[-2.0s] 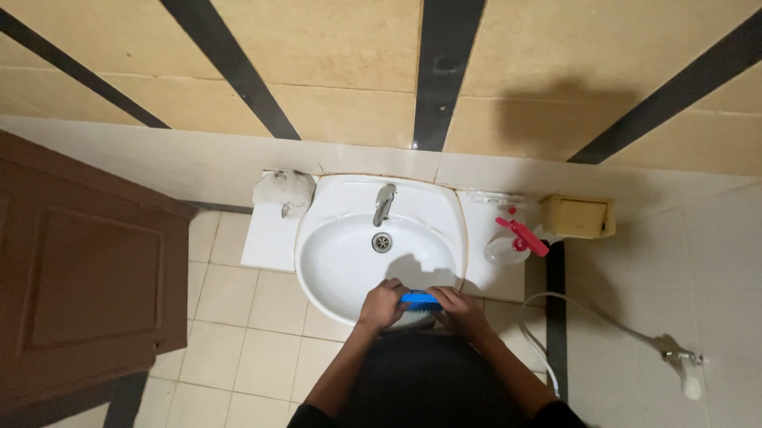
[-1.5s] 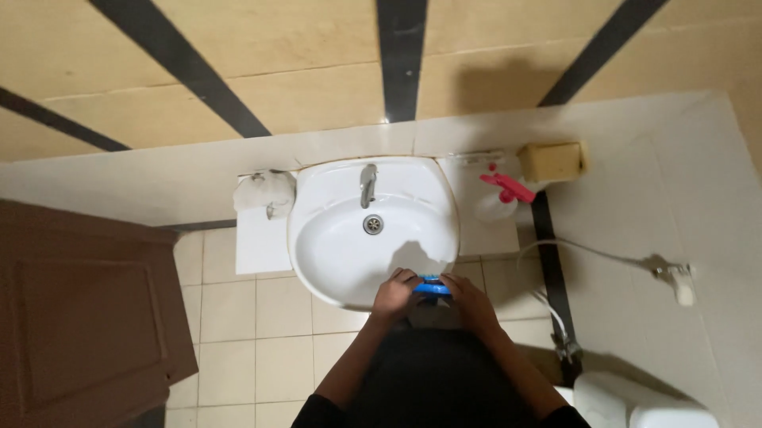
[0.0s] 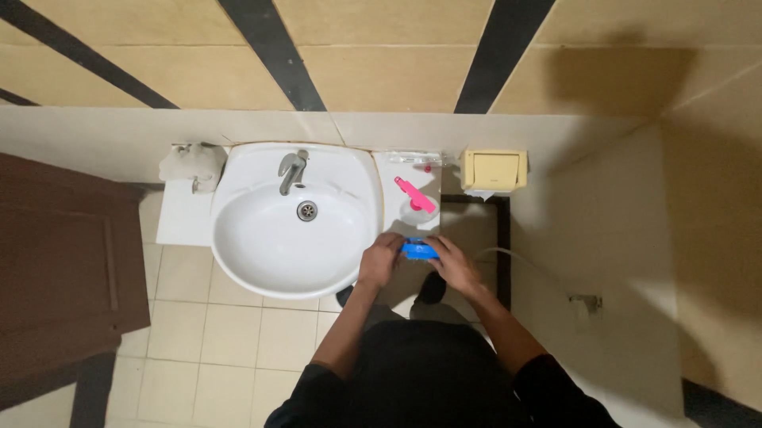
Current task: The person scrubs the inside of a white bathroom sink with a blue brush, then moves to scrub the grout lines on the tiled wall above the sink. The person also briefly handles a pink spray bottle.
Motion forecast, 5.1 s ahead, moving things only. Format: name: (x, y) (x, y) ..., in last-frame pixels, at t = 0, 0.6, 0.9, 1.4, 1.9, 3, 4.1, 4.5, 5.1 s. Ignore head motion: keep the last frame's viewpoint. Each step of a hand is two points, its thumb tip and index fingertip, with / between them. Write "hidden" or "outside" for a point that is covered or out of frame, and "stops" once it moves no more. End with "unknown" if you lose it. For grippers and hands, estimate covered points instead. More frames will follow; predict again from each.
blue scrub brush: (418, 248) (421, 242) (419, 238) (421, 226) stops
spray bottle with pink trigger head: (416, 206) (416, 206) (416, 206) (420, 198) (421, 197) (379, 214) (239, 278) (225, 274) (199, 231)
left hand: (402, 255)/(404, 241) (404, 244)/(406, 231) (404, 246)/(396, 220) (419, 225)/(404, 187) (426, 213)/(421, 185) (388, 233)/(365, 205) (246, 299)/(214, 281) (224, 292)/(194, 277) (203, 246)/(164, 233)
right hand: (430, 261)/(425, 240) (430, 258)/(433, 226) (428, 239)/(445, 203) (421, 204)/(430, 180) (427, 196)/(427, 180) (383, 215)/(371, 197) (196, 298)/(177, 288) (185, 289)/(163, 280) (140, 242)/(117, 231)

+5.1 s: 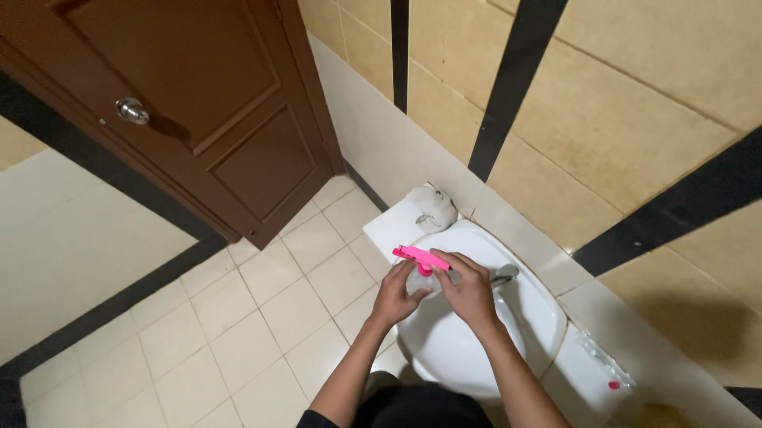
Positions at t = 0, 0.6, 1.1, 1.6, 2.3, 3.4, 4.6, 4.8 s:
blue scrub brush: (530, 427) (530, 427) (530, 427) (530, 427) (530, 427) (530, 427) (530, 427) outside
spray bottle with pink trigger head: (424, 271) (403, 213) (398, 209) (398, 206) (400, 220) stops
left hand: (430, 290)/(418, 257) (399, 220)/(395, 193) (390, 208)/(396, 183) (386, 203)/(397, 180) (399, 264)/(405, 241) outside outside outside
right hand: (436, 267)/(435, 249) (401, 191)/(402, 175) (394, 183)/(396, 171) (396, 188)/(407, 177) (431, 264)/(453, 254) outside outside outside

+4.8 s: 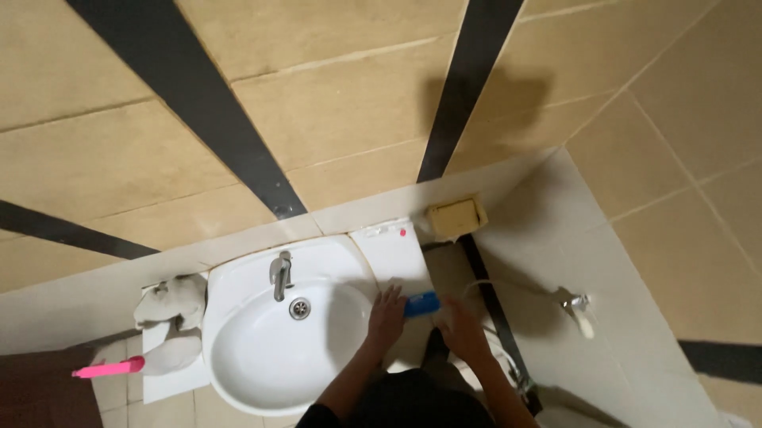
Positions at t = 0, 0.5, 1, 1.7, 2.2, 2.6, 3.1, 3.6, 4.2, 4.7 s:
blue scrub brush: (418, 306) (429, 282) (456, 248) (457, 169) (450, 120) (438, 105) (447, 90) (456, 52) (443, 114) (456, 50)
left hand: (405, 316)/(404, 298) (418, 292)/(412, 281) (456, 258)/(452, 245) (456, 180)/(461, 170) (444, 124)/(447, 114) (429, 110)/(439, 95) (451, 83)/(454, 69) (463, 41)/(468, 23) (457, 99)/(465, 79) (461, 18)/outside
right hand: (440, 325)/(443, 303) (459, 288)/(452, 261) (475, 260)/(470, 236) (492, 179)/(487, 162) (485, 128)/(477, 105) (473, 104)/(463, 80) (484, 76)/(478, 61) (492, 28)/(491, 14) (470, 89)/(471, 79) (493, 22)/(498, 1)

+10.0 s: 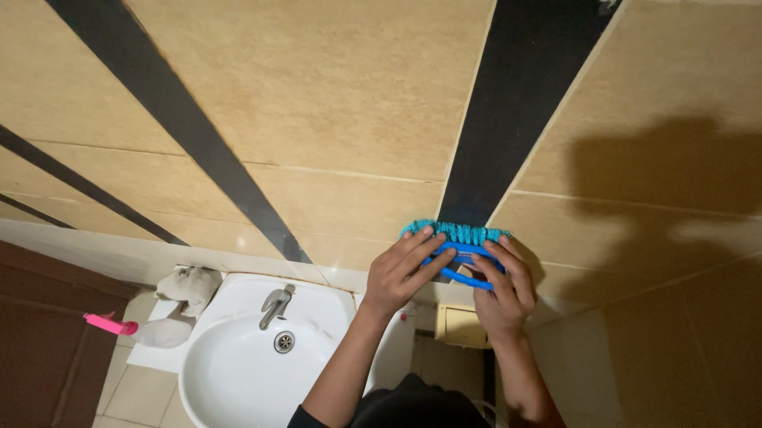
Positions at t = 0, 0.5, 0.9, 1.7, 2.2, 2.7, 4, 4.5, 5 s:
blue scrub brush: (458, 251) (446, 245) (446, 242) (447, 241) (459, 255) (480, 267) (447, 268) (469, 236) (452, 272)
left hand: (435, 257)/(453, 248) (426, 249)/(440, 240) (426, 247)/(440, 238) (427, 248)/(442, 239) (434, 260)/(450, 252) (457, 278)/(471, 268) (425, 270)/(442, 263) (443, 235)/(469, 232) (427, 276)/(447, 263)
right hand: (474, 260)/(475, 255) (463, 254)/(462, 250) (464, 253)/(461, 251) (464, 253)/(459, 255) (473, 267)/(469, 267) (491, 280)/(488, 279) (463, 276)/(458, 278) (482, 245)/(490, 251) (467, 277)/(468, 283)

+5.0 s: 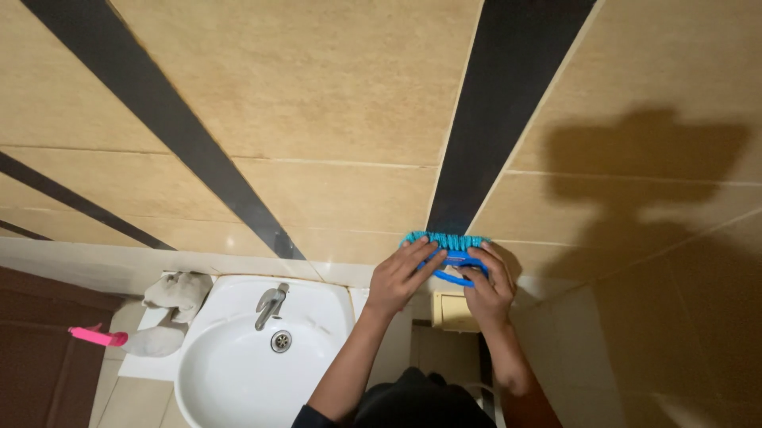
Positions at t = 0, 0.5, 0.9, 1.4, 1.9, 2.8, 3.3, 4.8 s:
blue scrub brush: (448, 257) (450, 234) (446, 236) (444, 246) (458, 234) (450, 232) (446, 260) (465, 242)
left hand: (425, 263)/(444, 248) (425, 245)/(441, 226) (422, 245)/(436, 227) (420, 255)/(433, 237) (430, 239)/(446, 222) (425, 237)/(438, 219) (425, 268)/(440, 251) (467, 271)/(481, 263)
right hand: (461, 262)/(464, 267) (464, 244)/(467, 251) (462, 246)/(464, 249) (460, 257)/(464, 260) (471, 242)/(477, 242) (464, 238)/(467, 237) (462, 272)/(462, 264) (459, 259)/(480, 252)

